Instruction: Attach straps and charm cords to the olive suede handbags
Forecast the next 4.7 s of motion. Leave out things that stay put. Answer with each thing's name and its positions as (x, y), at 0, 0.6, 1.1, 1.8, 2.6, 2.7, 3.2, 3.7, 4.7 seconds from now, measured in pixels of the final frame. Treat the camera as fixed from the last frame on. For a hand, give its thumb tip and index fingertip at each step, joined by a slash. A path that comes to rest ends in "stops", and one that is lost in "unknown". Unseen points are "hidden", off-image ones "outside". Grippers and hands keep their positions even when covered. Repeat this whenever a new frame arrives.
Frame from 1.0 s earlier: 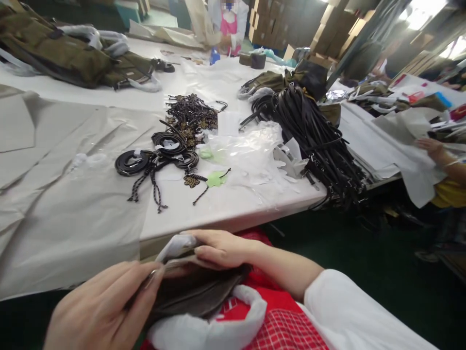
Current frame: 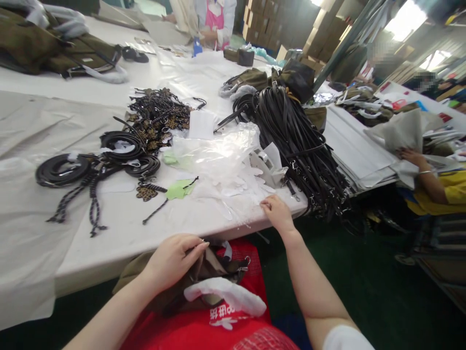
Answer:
olive handbag with wrapped handles: (197, 274) (173, 299) (151, 315) (133, 339) (134, 335) (130, 341) (134, 336) (104, 341) (116, 337)
coiled black strap with white tag: (138, 163) (138, 163) (138, 163) (138, 163) (138, 163) (138, 163) (138, 163) (138, 163) (164, 207)
thin clear plastic tag fastener: (258, 204) (243, 223) (184, 253) (139, 295) (137, 297) (135, 301) (128, 304) (131, 299) (136, 307)
left hand: (207, 245)/(199, 260) (186, 264)/(186, 269) (154, 282)/(160, 279) (126, 291)/(142, 294) (123, 296)/(140, 298) (121, 299)/(137, 304) (120, 310)/(116, 323) (136, 233)/(135, 239) (121, 231)/(127, 213)
right hand: (265, 206)/(262, 205) (249, 221)/(248, 223) (194, 257)/(185, 243) (152, 302)/(150, 309) (146, 303)/(147, 311) (145, 304)/(148, 316) (147, 300)/(143, 310) (128, 306)/(139, 317) (142, 301)/(144, 315)

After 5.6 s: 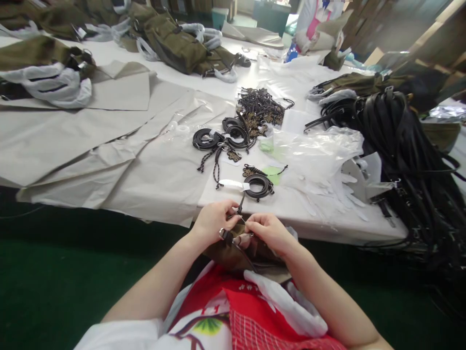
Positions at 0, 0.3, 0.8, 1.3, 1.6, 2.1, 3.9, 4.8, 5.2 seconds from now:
olive handbag with wrapped handles: (240, 253) (238, 250) (261, 245) (267, 248) (266, 249) (267, 249) (242, 224) (212, 176) (214, 187)
thin clear plastic tag fastener: (242, 222) (244, 224) (263, 222) (266, 233) (266, 234) hidden hidden hidden hidden
left hand: (238, 217)/(238, 210) (233, 210)/(235, 210) (264, 220)/(261, 211) (266, 233)/(270, 241) (262, 231)/(270, 241) (264, 230)/(265, 241) (225, 238)/(229, 244) (221, 159)/(213, 141) (215, 183)/(210, 162)
right hand: (245, 227)/(247, 232) (249, 230)/(248, 228) (267, 229)/(262, 238) (272, 237)/(265, 240) (269, 238)/(267, 243) (267, 238)/(267, 246) (250, 237)/(255, 232) (252, 156)/(252, 148) (250, 126)/(254, 126)

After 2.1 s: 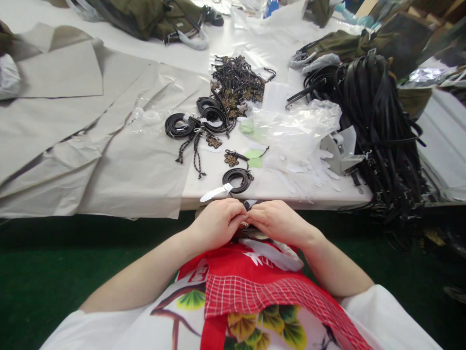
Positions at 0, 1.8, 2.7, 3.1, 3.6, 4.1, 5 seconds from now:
olive handbag with wrapped handles: (246, 231) (221, 213) (189, 169) (194, 179) (189, 175) (203, 178) (194, 152)
leopard flower charm with cord: hidden hidden hidden hidden (230, 119) (266, 96) (279, 189)
left hand: (244, 215)/(245, 224) (204, 229)/(210, 233) (196, 149)/(185, 130) (195, 174)/(186, 153) (194, 173)/(180, 152) (193, 177)/(187, 155) (256, 193)/(260, 196)
right hand: (247, 221)/(248, 227) (231, 223)/(237, 217) (228, 143)/(228, 133) (227, 107)/(232, 107) (226, 111)/(230, 114) (265, 78)/(267, 93) (288, 191)/(281, 196)

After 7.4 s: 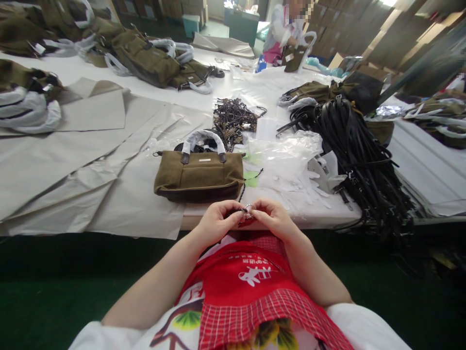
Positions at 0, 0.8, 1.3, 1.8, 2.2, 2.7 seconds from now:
leopard flower charm with cord: (248, 213) (243, 207) (244, 223) (237, 194) (229, 178) (224, 171)
left hand: (247, 215)/(248, 215) (240, 208)/(239, 209) (243, 204)/(239, 211) (221, 153)/(219, 156) (227, 145)/(225, 145) (223, 149)/(218, 150)
right hand: (251, 213)/(250, 213) (248, 206)/(245, 213) (245, 206)/(243, 213) (234, 176)/(234, 181) (226, 163)/(227, 166) (219, 155)/(220, 157)

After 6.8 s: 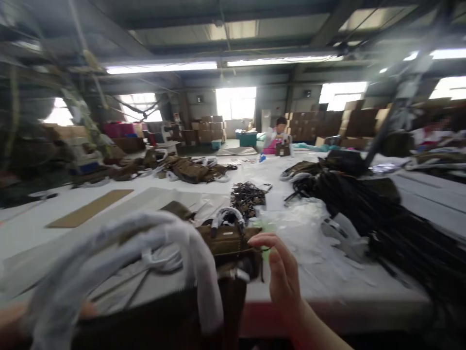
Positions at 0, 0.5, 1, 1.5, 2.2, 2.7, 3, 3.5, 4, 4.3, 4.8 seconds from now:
small green tag: hidden hidden hidden hidden hidden hidden hidden (272, 255) (270, 255) (269, 251) (264, 319)
right hand: (275, 250)/(256, 247) (322, 321)/(318, 318) outside outside (261, 342)/outside (252, 348)/(246, 341) (247, 349)/outside outside (274, 258)/(271, 254) (275, 256)/(273, 258) (269, 320)/(266, 325)

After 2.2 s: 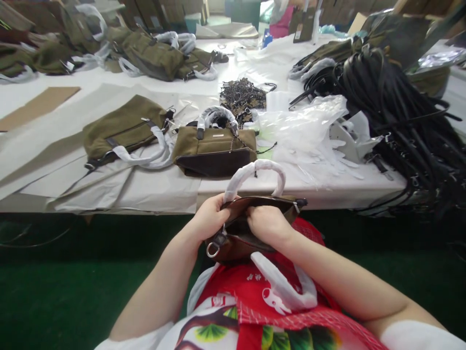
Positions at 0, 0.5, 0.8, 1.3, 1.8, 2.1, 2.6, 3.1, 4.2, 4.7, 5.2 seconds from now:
olive handbag with wrapped handles: (248, 228) (244, 229) (244, 230) (249, 229) (255, 232) (254, 232) (241, 224) (249, 227) (252, 226) (258, 236) (261, 225)
small green tag: hidden hidden hidden (268, 151) (264, 155) (263, 153) (256, 196) hidden hidden hidden hidden
left hand: (234, 212)/(243, 202) (234, 204)/(235, 197) (233, 201)/(232, 193) (231, 203)/(237, 195) (231, 218)/(245, 215) (232, 220)/(247, 215) (225, 205)/(232, 201) (232, 208)/(238, 203) (238, 210)/(242, 200) (241, 215)/(246, 206) (251, 225)/(256, 206)
right hand: (249, 214)/(250, 219) (241, 218)/(236, 214) (237, 219)/(236, 219) (237, 230)/(239, 228) (267, 158)/(264, 155) (268, 157)/(266, 160) (261, 198)/(257, 202) (241, 218)/(236, 220) (248, 209)/(241, 212) (231, 241)/(230, 239) unknown

